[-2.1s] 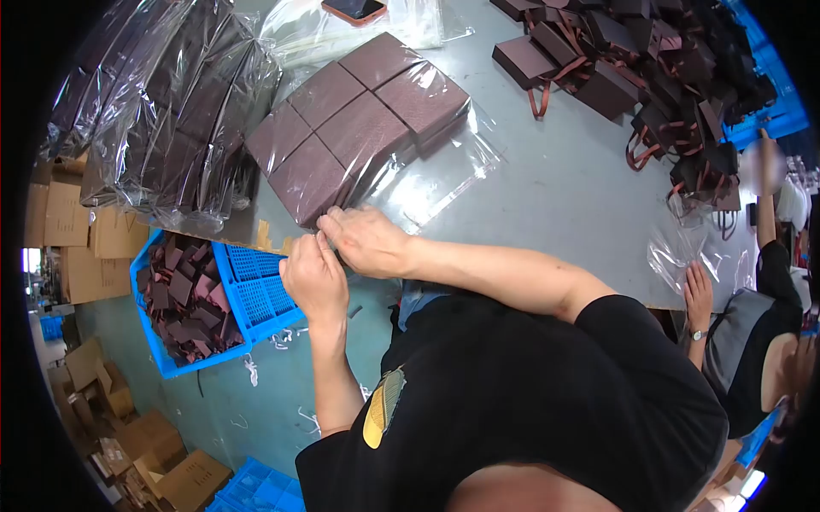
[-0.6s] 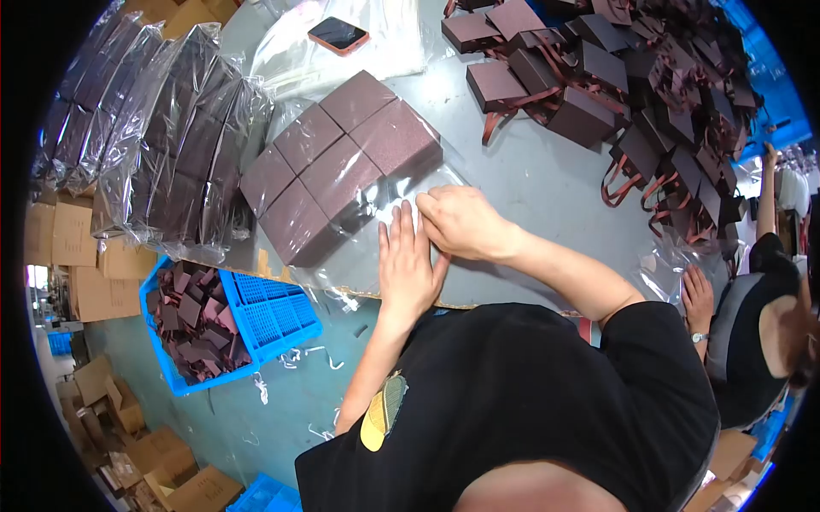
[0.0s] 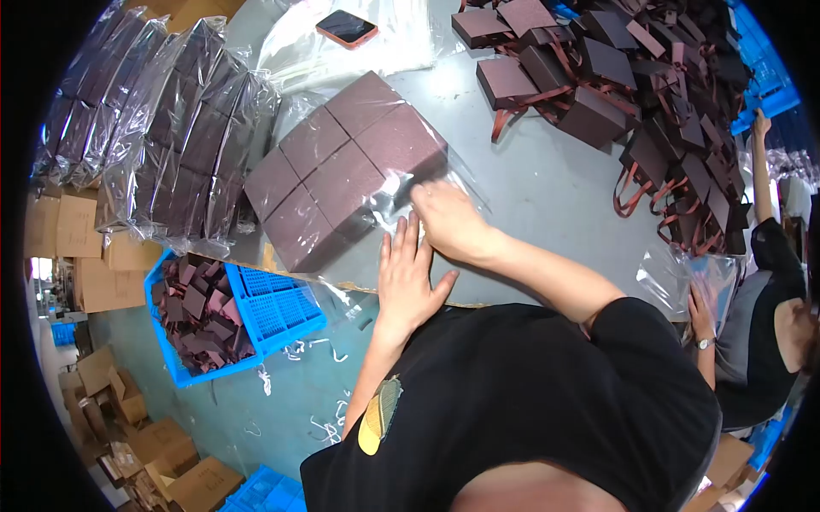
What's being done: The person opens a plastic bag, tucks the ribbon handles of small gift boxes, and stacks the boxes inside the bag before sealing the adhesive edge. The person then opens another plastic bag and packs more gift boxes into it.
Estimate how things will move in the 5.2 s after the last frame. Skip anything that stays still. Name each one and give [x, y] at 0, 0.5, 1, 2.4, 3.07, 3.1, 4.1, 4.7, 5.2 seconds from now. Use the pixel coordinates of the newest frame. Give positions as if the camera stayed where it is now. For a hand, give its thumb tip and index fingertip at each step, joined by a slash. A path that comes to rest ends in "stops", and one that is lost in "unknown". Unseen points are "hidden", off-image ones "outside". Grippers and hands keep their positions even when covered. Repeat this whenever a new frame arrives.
left hand: [452, 270]/[427, 224] [454, 276]/[426, 225] [401, 244]/[402, 215] [423, 287]/[425, 258] [329, 298]/[337, 291] [331, 298]/[334, 294] [280, 267]/[282, 290] [276, 258]/[275, 268] [278, 252]/[279, 239]
right hand: [417, 216]/[420, 205] [398, 209]/[396, 197] [438, 243]/[430, 231] [676, 323]/[675, 302] [475, 179]/[461, 177] [474, 180]/[464, 176] [445, 126]/[442, 136] [436, 139]/[436, 114] [445, 121]/[436, 112]

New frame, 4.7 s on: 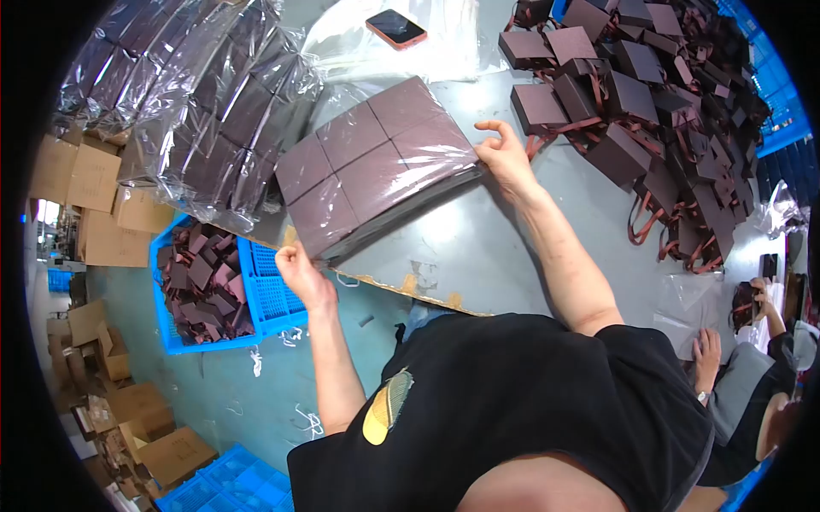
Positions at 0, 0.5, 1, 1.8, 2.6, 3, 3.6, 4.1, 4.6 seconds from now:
clear plastic bag filled with gift boxes: [377, 166] [373, 162] [218, 107] [177, 76] stops
clear self-seal plastic bag: hidden hidden hidden hidden [416, 57] [412, 27] [534, 53] [534, 158] [530, 202]
left hand: [298, 241]/[295, 250] [300, 235]/[302, 223] [184, 346]/[112, 292] [162, 146]/[100, 152] [395, 221]/[393, 205] [398, 218]/[398, 209] [413, 185]/[352, 138] [431, 146]/[407, 136] [460, 195]/[463, 191]
right hand: [472, 150]/[475, 126] [484, 135]/[476, 125] outside [433, 93]/[425, 79] [480, 73]/[486, 65] [457, 14]/[467, 12] [630, 25]/[624, 51] [639, 187]/[630, 188] [622, 227]/[612, 233]

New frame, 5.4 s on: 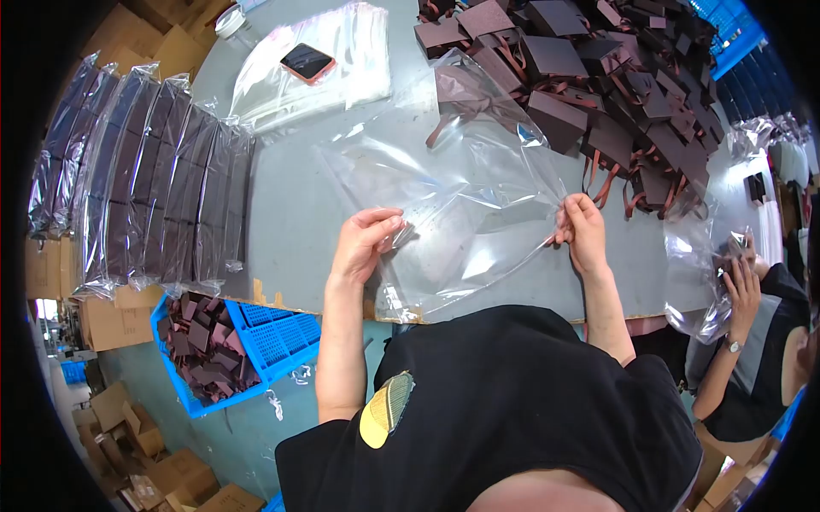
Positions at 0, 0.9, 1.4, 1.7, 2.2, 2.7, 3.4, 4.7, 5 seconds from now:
clear self-seal plastic bag: [455, 198] [339, 206] [349, 201] [321, 198] stops
brown gift box with ribbon handles: [557, 120] [557, 120] [557, 112] [514, 150] [525, 223] stops
brown gift box with ribbon handles: hidden [499, 71] [499, 71] [499, 71] [442, 122] [545, 164] [527, 172] [555, 174] [538, 194]
left hand: [396, 218]/[397, 211] [412, 352]/[422, 314] [363, 255]/[353, 229] [361, 256]/[353, 228] [361, 255]/[352, 227] stops
right hand: [570, 197]/[561, 202] [404, 246]/[377, 227] [532, 128]/[536, 90] [532, 166]/[513, 133] [431, 106]/[446, 100] [532, 129]/[514, 126] [518, 125]/[502, 133] [589, 144]/[584, 137] [552, 186]/[570, 162]

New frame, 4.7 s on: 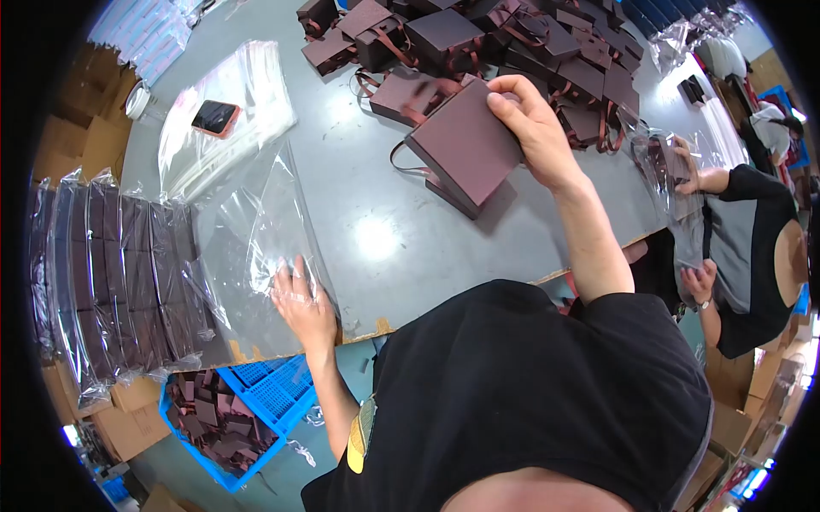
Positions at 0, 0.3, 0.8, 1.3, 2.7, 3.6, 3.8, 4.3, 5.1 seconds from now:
clear self-seal plastic bag: [256, 250] [253, 247] [288, 259] [300, 249] [296, 257] [306, 267] [306, 267] [305, 235] [308, 248]
brown gift box with ribbon handles: [455, 198] [455, 198] [458, 202] [459, 203] [354, 280] [336, 265] [340, 272] [316, 242] [287, 204]
brown gift box with ribbon handles: [468, 143] [461, 169] [469, 170] [465, 170] [359, 232] [328, 229] [331, 232] [315, 216] [280, 174]
left hand: [314, 284]/[297, 258] [313, 286]/[296, 256] [321, 275]/[323, 238] [338, 273]/[317, 240] [321, 255]/[313, 249] [432, 340]/[433, 318] [295, 244]/[274, 240] [350, 267]/[335, 241] [405, 330]/[383, 300]
right hand: [486, 101]/[481, 96] [469, 156]/[480, 126] [476, 214]/[471, 158] [463, 212]/[475, 156] [385, 266]/[352, 216] [352, 270]/[328, 211] [357, 275]/[331, 215] [352, 253]/[323, 201] [291, 220]/[287, 157]

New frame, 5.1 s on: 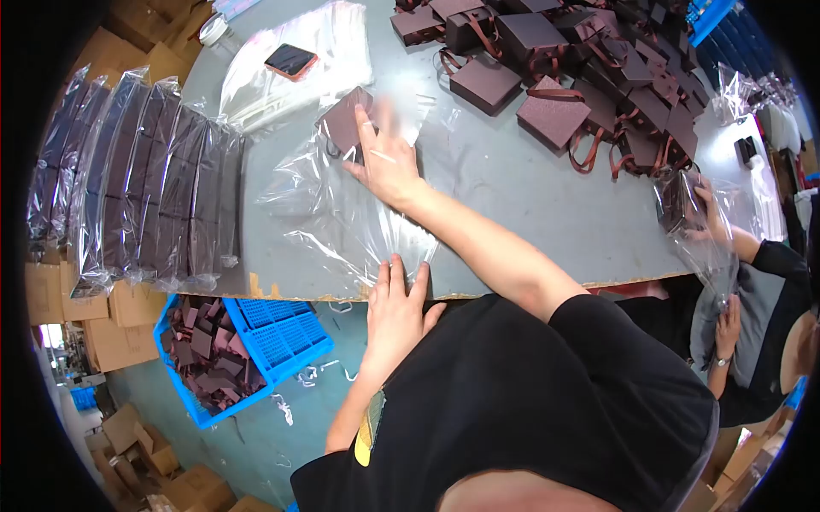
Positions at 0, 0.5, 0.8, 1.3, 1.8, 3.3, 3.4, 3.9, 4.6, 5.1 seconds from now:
clear self-seal plastic bag: [359, 198] [346, 205] [357, 202] [373, 201] [386, 201] [410, 201] [411, 199] [407, 197] [363, 208] [382, 201]
brown gift box with ribbon handles: [355, 147] [349, 161] [338, 178] [341, 169] [361, 136] [363, 138] [363, 139] [367, 140] stops
brown gift box with ribbon handles: [350, 122] [340, 137] [330, 154] [336, 142] [359, 110] [365, 113] [365, 113] [367, 113] [351, 121] [351, 121]
left hand: [434, 301]/[421, 266] [410, 120]/[399, 87] [421, 121]/[420, 122] [284, 247]/[265, 249] [299, 272]/[302, 257] [354, 249]/[362, 245] [357, 248]/[366, 244] [354, 259]/[360, 254] [255, 256]/[259, 250] [449, 130]/[447, 95]
right hand: [348, 169]/[361, 107] [341, 182]/[344, 124] [348, 192]/[336, 133] [350, 184]/[342, 123] [365, 151]/[370, 94] [361, 148]/[358, 111] [370, 141]/[363, 101] [370, 147]/[369, 109] [410, 235]/[391, 214] [531, 133]/[537, 109]

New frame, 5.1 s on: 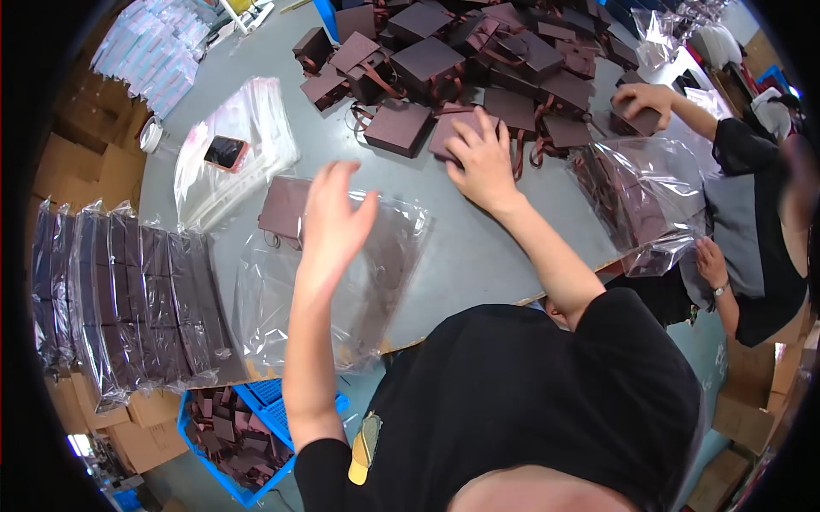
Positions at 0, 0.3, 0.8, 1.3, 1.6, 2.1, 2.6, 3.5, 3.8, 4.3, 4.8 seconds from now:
clear self-seal plastic bag: [327, 279] [327, 279] [327, 279] [327, 279] [327, 279] [316, 285] [299, 289] [317, 277] [318, 273] [317, 273] [298, 290]
brown gift box with ribbon handles: [459, 136] [488, 192] [553, 216] [448, 163] [451, 176] [448, 278] [321, 310] [278, 261] [280, 261] [251, 251] [244, 263]
brown gift box with ribbon handles: [398, 127] [405, 127] [438, 184] [440, 192] [445, 199] [454, 309] [332, 337] [297, 281] [302, 279] [274, 262] [266, 275]
left hand: [364, 195]/[352, 163] [385, 146]/[403, 108] [420, 216]/[434, 162] [356, 311]/[333, 258] [347, 362]/[310, 315] [312, 355]/[304, 352] [296, 353]/[291, 351] [318, 366]/[288, 368] [333, 362]/[332, 359] [336, 373]/[347, 375] [282, 391]/[282, 386]
right hand: [452, 163]/[449, 138] [524, 209]/[500, 202] [562, 246]/[558, 204] [456, 194]/[456, 145] [455, 215]/[453, 163] [486, 303]/[445, 252] [345, 347]/[320, 295] [305, 304]/[279, 255] [340, 304]/[326, 295] [296, 280]/[289, 271] [382, 310]/[359, 314]

